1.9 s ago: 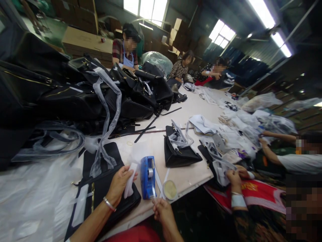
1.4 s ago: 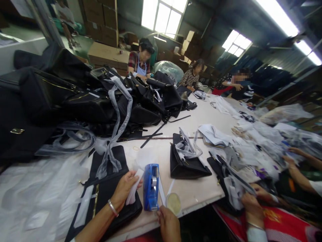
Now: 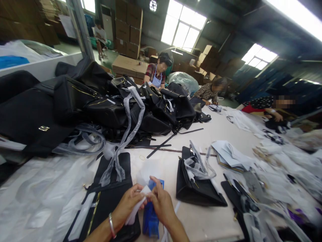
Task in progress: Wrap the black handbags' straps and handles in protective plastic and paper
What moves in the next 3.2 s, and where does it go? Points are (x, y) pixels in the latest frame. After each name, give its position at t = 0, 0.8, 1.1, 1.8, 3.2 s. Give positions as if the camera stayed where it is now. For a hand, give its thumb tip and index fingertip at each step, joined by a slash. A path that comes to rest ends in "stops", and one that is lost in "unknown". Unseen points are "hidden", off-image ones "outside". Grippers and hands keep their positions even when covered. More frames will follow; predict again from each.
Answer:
left hand: (146, 191)/(147, 191) (146, 186)/(147, 182) (145, 191)/(146, 190) (137, 203)/(143, 201) (141, 206)/(139, 210)
right hand: (151, 193)/(150, 180) (148, 183)/(145, 182) (145, 182)/(146, 185) (138, 206)/(139, 199) outside

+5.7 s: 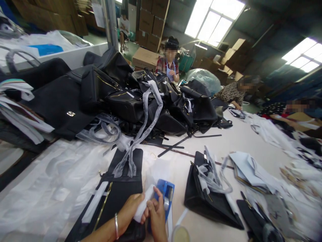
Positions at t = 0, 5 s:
left hand: (147, 192)/(150, 203) (115, 160)/(125, 157)
right hand: (152, 200)/(156, 188) (221, 105)/(224, 119)

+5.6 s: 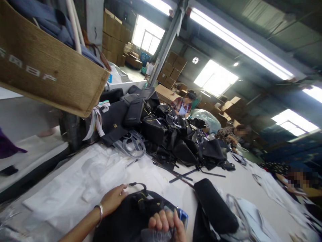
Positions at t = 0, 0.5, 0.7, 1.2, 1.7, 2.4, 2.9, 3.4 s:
black backpack-style handbag with gold zippers: (136, 216) (133, 222) (132, 223) (142, 212) (143, 203) (145, 195) (146, 191) (147, 189)
left hand: (127, 193)/(128, 191) (139, 216)/(139, 212) (139, 216)/(140, 210) (159, 205)/(157, 205) (165, 200)/(162, 202) (170, 198)/(169, 201) (167, 193)/(164, 201) (166, 194)/(161, 201)

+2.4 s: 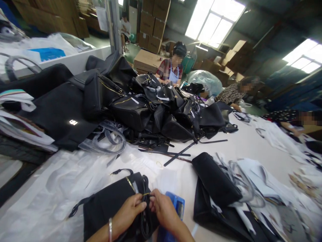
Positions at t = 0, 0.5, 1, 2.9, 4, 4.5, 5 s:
black backpack-style handbag with gold zippers: (116, 207) (119, 200) (123, 195) (121, 224) outside (115, 228) (121, 234)
left hand: (150, 203)/(152, 202) (147, 195)/(147, 202) (149, 193)/(146, 201) (84, 241)/(108, 209) outside/(119, 226) (105, 205)/(105, 202) outside
right hand: (152, 199)/(149, 200) (152, 195)/(151, 196) (158, 184)/(156, 187) unknown

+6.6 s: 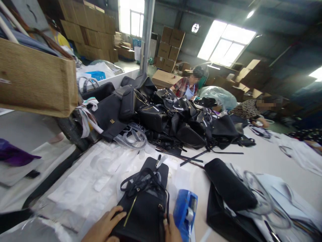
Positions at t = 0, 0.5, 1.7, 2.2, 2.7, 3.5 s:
black backpack-style handbag with gold zippers: (142, 210) (139, 224) (141, 212) (142, 203) (133, 202) (137, 213)
left hand: (110, 240)/(125, 217) outside/(123, 237) outside/(122, 215) (135, 195)/(138, 201) (142, 213)/(146, 215) (136, 215)/(133, 221)
right hand: (166, 220)/(164, 216) outside/(162, 234) unknown

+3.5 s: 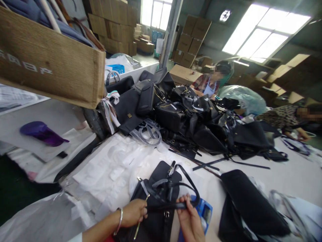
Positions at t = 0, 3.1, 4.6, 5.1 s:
black backpack-style handbag with gold zippers: (151, 212) (151, 207) (155, 204) (155, 204)
clear plastic sleeve: hidden (85, 193) (118, 185) (132, 212)
left hand: (150, 213)/(147, 219) (87, 186)/(84, 191) (116, 173)/(117, 176) (138, 201)/(139, 203)
right hand: (189, 200)/(188, 196) (153, 205)/(155, 217) (128, 189)/(128, 193) (135, 205)/(133, 205)

